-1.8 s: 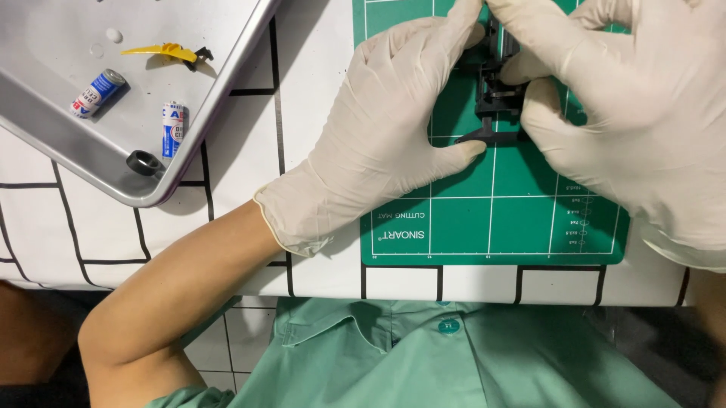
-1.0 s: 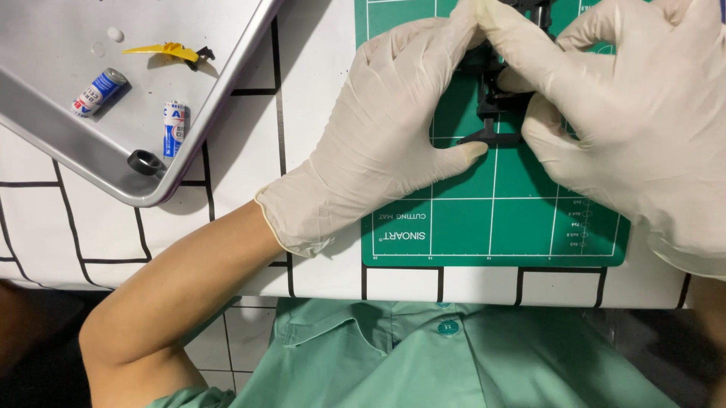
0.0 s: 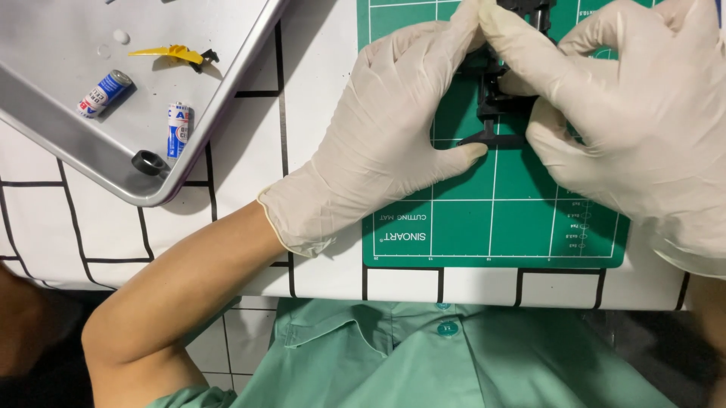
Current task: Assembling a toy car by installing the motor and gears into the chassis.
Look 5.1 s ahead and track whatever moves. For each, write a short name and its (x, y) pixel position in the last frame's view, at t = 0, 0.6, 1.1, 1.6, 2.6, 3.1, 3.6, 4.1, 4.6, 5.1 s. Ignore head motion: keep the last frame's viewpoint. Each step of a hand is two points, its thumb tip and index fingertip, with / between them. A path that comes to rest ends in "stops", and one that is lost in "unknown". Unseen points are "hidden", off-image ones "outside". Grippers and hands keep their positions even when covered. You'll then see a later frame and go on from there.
black toy car chassis: (509, 54) (515, 51) (516, 49) (518, 47) (519, 46) (524, 46) (530, 38) stops
left hand: (485, 151)/(487, 1) (485, 151)/outside (486, 152)/outside (486, 149)/outside (487, 148)/outside (485, 149)/outside (483, 150)/outside (506, 136)/outside outside outside
right hand: (573, 83)/outside (575, 75)/(481, 23) (582, 71)/(482, 13) (590, 82)/(475, 18) (585, 83)/(490, 28) (678, 17)/outside unknown

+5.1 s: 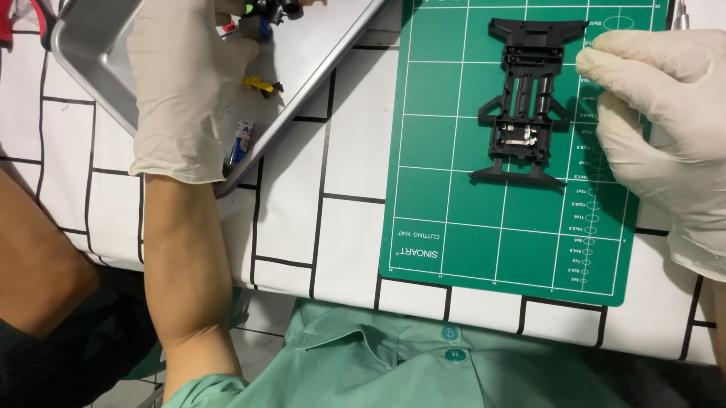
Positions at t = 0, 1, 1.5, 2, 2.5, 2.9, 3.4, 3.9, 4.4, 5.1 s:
small silver motor with blue end cap: (254, 28) (345, 39) (505, 167) (544, 152) (577, 128) (600, 108) (566, 110) (528, 132) (521, 138) (510, 150)
small white pinion gear: (210, 69) (210, 69) (210, 69) (210, 69) hidden hidden hidden hidden (487, 133) (484, 151)
left hand: (247, 42)/(240, 17) (353, 51)/outside (502, 165)/(517, 81) (380, 84)/(390, 67) (214, 66)/(196, 62) (206, 39)/(207, 17) (493, 141)/(506, 119) (485, 140)/(488, 108) (483, 150)/(482, 115) (482, 168)/(483, 134)
right hand: (614, 72)/(583, 47) (589, 75)/(566, 64) (499, 158)/(506, 121) (535, 134)/(532, 96) (577, 117)/(576, 74) (592, 96)/(608, 55) (570, 94)/(571, 63) (516, 124)/(528, 90) (514, 135)/(521, 98) (513, 150)/(508, 109)

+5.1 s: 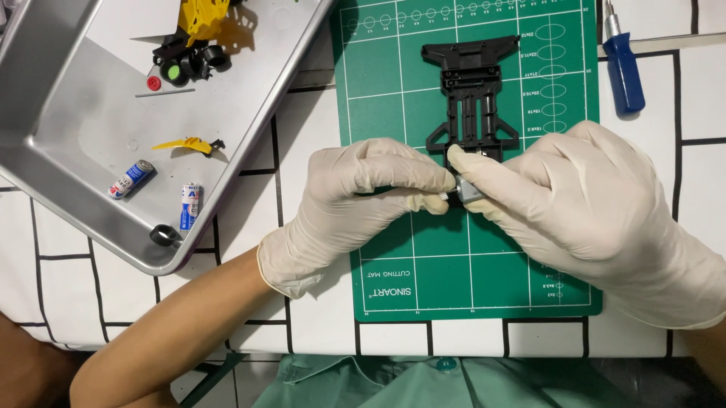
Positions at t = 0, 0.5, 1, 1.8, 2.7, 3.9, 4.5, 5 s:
small silver motor with blue end cap: (470, 188) (461, 212) (456, 218) (452, 227) (451, 230) (450, 230) (449, 237) (448, 235)
small white pinion gear: (442, 196) (439, 220) (435, 225) (428, 232) (428, 234) (431, 237) stops
left hand: (443, 213)/(437, 182) (445, 237)/(435, 209) (441, 239)/(431, 217) (436, 237)/(431, 218) (436, 239)/(429, 221) (415, 236)/(426, 225) (434, 245)/(429, 231) (410, 238)/(422, 229)
right hand: (473, 186)/(460, 148) (503, 177)/(450, 165) (525, 185)/(446, 171) (508, 193)/(440, 181) (479, 195)/(440, 183) (507, 211)/(441, 190) (487, 201)/(438, 194) (497, 211)/(440, 194)

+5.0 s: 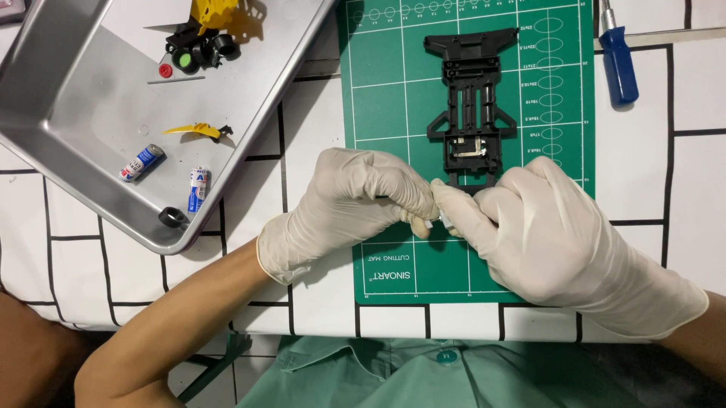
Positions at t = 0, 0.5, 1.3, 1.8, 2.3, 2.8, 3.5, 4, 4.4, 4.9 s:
small silver motor with blue end cap: (448, 219) (453, 214) (475, 206) (472, 207) (474, 206) (467, 217) (460, 230) (457, 231) stops
small white pinion gear: (428, 223) (433, 220) (440, 208) (436, 209) (439, 211) (438, 221) (437, 234) stops
left hand: (411, 219)/(423, 211) (435, 237)/(434, 208) (443, 227)/(446, 188) (447, 238)/(441, 200) (441, 242)/(430, 197) (439, 225)/(434, 194) (437, 231)/(432, 222) (427, 232)/(434, 220) (423, 233)/(433, 223) (429, 227)/(429, 219)
right hand: (496, 196)/(441, 178) (516, 198)/(447, 173) (468, 214)/(460, 160) (458, 210)/(456, 164) (460, 211)/(459, 165) (469, 210)/(452, 172) (463, 211)/(451, 190) (478, 201)/(448, 185) (494, 198)/(444, 184) (483, 205)/(442, 188)

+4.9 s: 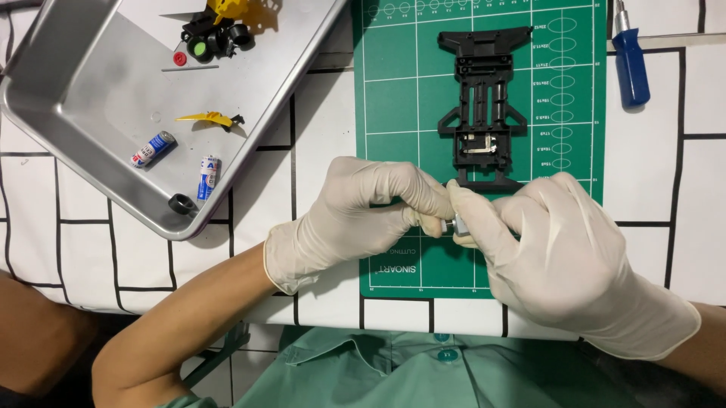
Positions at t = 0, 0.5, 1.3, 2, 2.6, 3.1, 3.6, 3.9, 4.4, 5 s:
small silver motor with blue end cap: (462, 226) (460, 223) (461, 226) (497, 219) (489, 217) (492, 190) (467, 166) (454, 150) (475, 141) (497, 134)
small white pinion gear: (444, 227) (443, 226) (444, 228) (487, 229) (481, 222) (465, 189) (447, 144) (436, 135) (481, 129) hidden
left hand: (440, 220)/(440, 211) (439, 226)/(438, 208) (430, 226)/(426, 218) (482, 247)/(490, 203) (485, 229)/(480, 194) (476, 202)/(481, 168) (455, 167)/(463, 139) (448, 150)/(457, 130) (468, 161)/(480, 100) (502, 165)/(501, 108)
right hand: (494, 199)/(454, 181) (503, 196)/(453, 186) (505, 206)/(456, 184) (484, 227)/(471, 184) (482, 228)/(458, 170) (498, 208)/(475, 158) (509, 140)/(511, 122) (510, 133)/(511, 115) (511, 146)/(517, 111) (506, 144)/(517, 124)

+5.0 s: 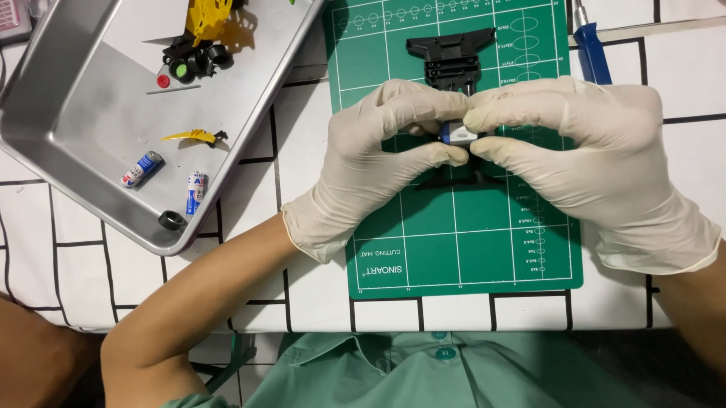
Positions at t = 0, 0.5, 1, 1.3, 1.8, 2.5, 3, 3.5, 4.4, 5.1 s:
small silver motor with blue end cap: (458, 133) (455, 136) (450, 138) (450, 143) (453, 149) (450, 153) (451, 154) (455, 146) stops
left hand: (467, 162)/(458, 108) (457, 162)/(453, 109) (440, 156)/(445, 119) (439, 154)/(447, 126) (448, 150)/(449, 128) (450, 153)/(446, 133) (446, 151)/(445, 141) (456, 140)/(448, 131) (457, 139)/(448, 134) (464, 149)/(425, 95)
right hand: (468, 141)/(475, 121) (457, 140)/(464, 130) (450, 140)/(459, 135) (449, 140)/(455, 139) (453, 142)/(454, 146) (452, 138)/(452, 149) (449, 146)/(450, 151) (460, 134)/(462, 128) (460, 140)/(461, 128) (466, 146)/(490, 51)

